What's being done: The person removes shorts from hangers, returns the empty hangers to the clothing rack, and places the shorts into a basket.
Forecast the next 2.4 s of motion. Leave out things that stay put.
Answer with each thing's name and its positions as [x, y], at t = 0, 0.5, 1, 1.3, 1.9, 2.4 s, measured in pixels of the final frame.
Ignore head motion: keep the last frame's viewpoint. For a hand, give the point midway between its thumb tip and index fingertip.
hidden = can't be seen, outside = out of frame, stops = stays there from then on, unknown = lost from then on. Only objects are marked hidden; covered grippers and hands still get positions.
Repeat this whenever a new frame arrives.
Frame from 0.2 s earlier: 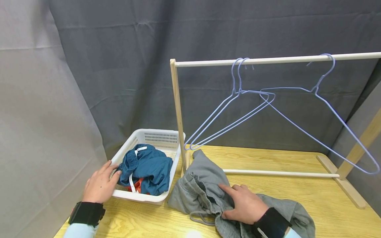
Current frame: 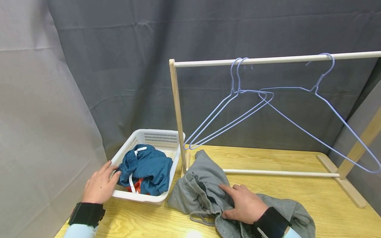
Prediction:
grey drawstring shorts: [223, 200] [222, 202] [222, 204] [222, 204] [216, 197] [200, 185]
right hand: [225, 198] [227, 201] [228, 205] [230, 202] [225, 180] [211, 167]

